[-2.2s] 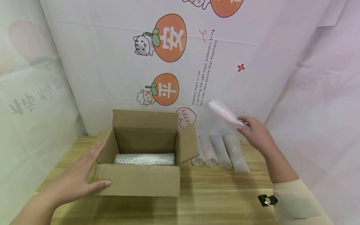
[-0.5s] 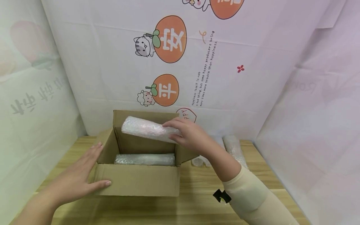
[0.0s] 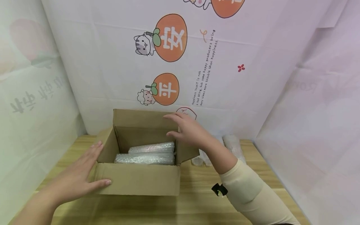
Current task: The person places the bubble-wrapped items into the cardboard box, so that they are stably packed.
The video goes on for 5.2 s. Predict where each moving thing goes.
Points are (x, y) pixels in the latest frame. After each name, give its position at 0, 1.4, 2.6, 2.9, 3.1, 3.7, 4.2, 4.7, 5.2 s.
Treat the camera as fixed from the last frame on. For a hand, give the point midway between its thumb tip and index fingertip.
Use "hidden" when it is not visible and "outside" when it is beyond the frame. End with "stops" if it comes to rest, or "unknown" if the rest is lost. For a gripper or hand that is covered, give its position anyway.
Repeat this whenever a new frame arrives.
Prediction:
large cream item in bubble wrap: (235, 151) (235, 151) (235, 153) (236, 153) (237, 150) (233, 132) (217, 114) (191, 108) (163, 117)
right hand: (169, 126) (229, 124) (239, 149) (241, 148) (243, 145) (238, 127) (223, 112) (198, 107) (171, 117)

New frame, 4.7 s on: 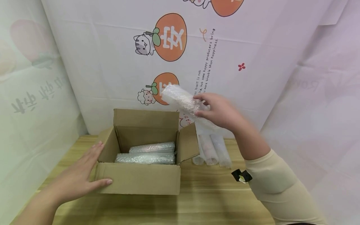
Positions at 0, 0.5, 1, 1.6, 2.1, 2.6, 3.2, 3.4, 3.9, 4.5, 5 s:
large cream item in bubble wrap: (190, 108) (162, 116) (149, 131) (143, 150) (144, 154) (144, 156) stops
right hand: (197, 106) (170, 116) (156, 131) (150, 149) (149, 154) (148, 157) (161, 136) (176, 121) (208, 108) (225, 124) (225, 139)

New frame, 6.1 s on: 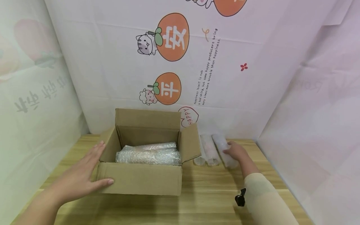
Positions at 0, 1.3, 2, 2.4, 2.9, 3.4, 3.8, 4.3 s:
lavender-white item in bubble wrap: (224, 151) (224, 130) (200, 115) (187, 111) (164, 116) (147, 137) (146, 152) (143, 156)
right hand: (230, 147) (229, 126) (214, 115) (201, 112) (177, 116) (158, 136) (155, 150) (151, 158)

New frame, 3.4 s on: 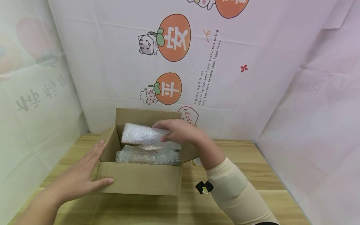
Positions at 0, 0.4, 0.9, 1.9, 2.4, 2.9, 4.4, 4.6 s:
lavender-white item in bubble wrap: (151, 136) (149, 152) (146, 155) stops
right hand: (159, 136) (156, 150) (153, 158) (155, 145) (186, 108) (215, 109) (216, 147) (218, 146)

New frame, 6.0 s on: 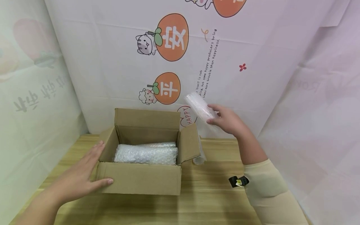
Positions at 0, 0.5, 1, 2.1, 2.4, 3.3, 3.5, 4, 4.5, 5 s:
pale pink item in bubble wrap: (203, 113) (178, 109) (155, 128) (149, 137) (153, 143) stops
right hand: (211, 113) (187, 110) (162, 127) (156, 137) (157, 136) (190, 111) (201, 113) (204, 130) (202, 141) (202, 144)

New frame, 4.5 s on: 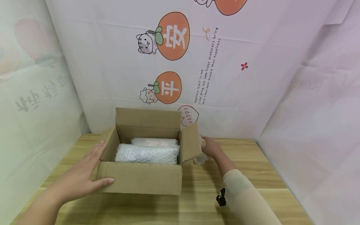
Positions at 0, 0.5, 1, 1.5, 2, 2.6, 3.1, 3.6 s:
pink and blue item in bubble wrap: (201, 155) (201, 154) (204, 150) (208, 141) (210, 126) (198, 108) (169, 108) (145, 129)
right hand: (204, 140) (204, 144) (206, 143) (212, 137) (215, 125) (205, 108) (181, 109) (161, 126)

